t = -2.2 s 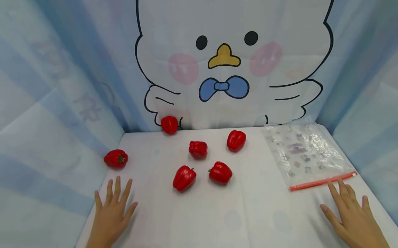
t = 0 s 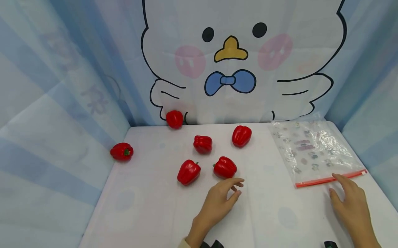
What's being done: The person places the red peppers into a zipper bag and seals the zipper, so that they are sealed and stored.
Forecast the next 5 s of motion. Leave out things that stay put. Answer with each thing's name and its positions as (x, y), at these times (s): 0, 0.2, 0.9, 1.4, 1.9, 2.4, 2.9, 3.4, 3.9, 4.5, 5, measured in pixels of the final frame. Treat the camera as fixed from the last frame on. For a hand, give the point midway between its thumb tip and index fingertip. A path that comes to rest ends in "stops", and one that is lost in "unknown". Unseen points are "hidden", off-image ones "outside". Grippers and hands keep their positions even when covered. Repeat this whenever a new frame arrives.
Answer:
clear zipper bag with red seal: (313, 150) (313, 150) (313, 150) (312, 150) (308, 157) (305, 164) (308, 165) (306, 164) (304, 167) (304, 168) (306, 170)
left hand: (242, 185) (253, 186) (273, 182) (278, 181) (277, 178) (275, 171) (275, 169) (269, 165) (261, 157) (278, 171) (270, 168)
right hand: (332, 180) (330, 179) (319, 178) (316, 180) (302, 182) (288, 183) (300, 189) (321, 197) (316, 190) (309, 187) (316, 188)

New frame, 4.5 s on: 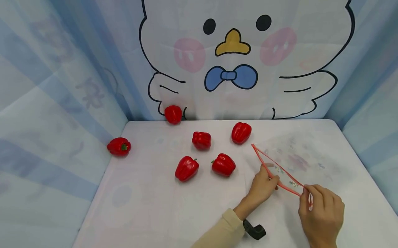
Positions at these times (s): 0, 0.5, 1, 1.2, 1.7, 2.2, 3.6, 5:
clear zipper bag with red seal: (303, 167) (306, 169) (305, 169) (304, 169) (304, 169) (307, 168) (317, 168) (317, 167)
left hand: (277, 169) (269, 166) (278, 171) (281, 172) (284, 172) (283, 170) (289, 164) (268, 175)
right hand: (309, 186) (315, 188) (300, 187) (297, 187) (290, 187) (288, 194) stops

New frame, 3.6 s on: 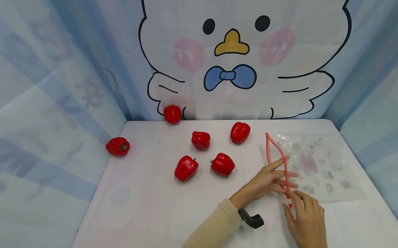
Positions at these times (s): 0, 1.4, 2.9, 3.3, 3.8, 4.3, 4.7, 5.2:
left hand: (288, 163) (267, 174) (228, 163) (228, 163) unknown
right hand: (286, 197) (288, 195) (279, 187) (280, 181) (282, 180) (282, 182) (283, 183) (286, 183)

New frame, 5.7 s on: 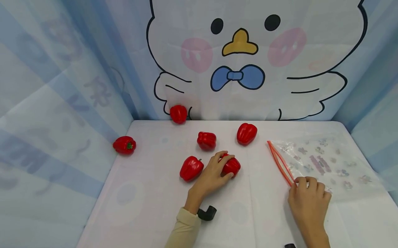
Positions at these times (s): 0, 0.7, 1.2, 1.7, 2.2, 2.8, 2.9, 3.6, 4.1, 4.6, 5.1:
clear zipper bag with red seal: (328, 167) (325, 167) (320, 169) (315, 170) (309, 171) (306, 173) (306, 173) (312, 181) (310, 181) (305, 182) (304, 181)
red bell pepper: (230, 166) (232, 166) (239, 169) (251, 170) (261, 171) (267, 171) (268, 171) (284, 169) (290, 166) (297, 163) (305, 162)
left hand: (234, 165) (232, 166) (240, 168) (252, 169) (263, 170) (268, 170) (269, 170) (282, 167) (290, 164) (298, 162) (306, 160)
right hand: (296, 184) (298, 182) (291, 183) (284, 185) (280, 186) (278, 186) (278, 186) (278, 186) (276, 188) (271, 190) (270, 191)

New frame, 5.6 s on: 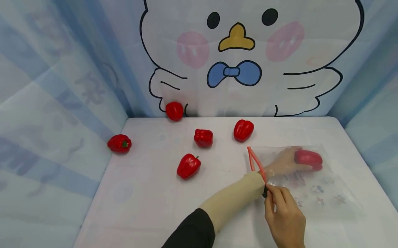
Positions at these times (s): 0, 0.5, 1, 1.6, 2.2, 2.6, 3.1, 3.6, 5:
left hand: (306, 157) (306, 157) (293, 163) (270, 165) (258, 171) (252, 168) (239, 165) (226, 163) (195, 164)

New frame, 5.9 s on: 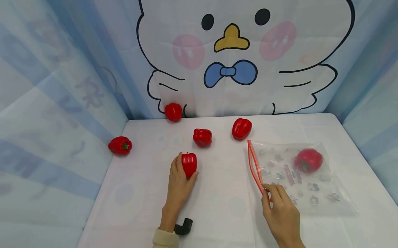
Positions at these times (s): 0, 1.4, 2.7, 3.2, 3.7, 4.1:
red bell pepper: (189, 165) (192, 164) (226, 164) (237, 164) (244, 167) (247, 170)
left hand: (191, 163) (193, 161) (225, 159) (236, 159) (244, 162) (248, 165)

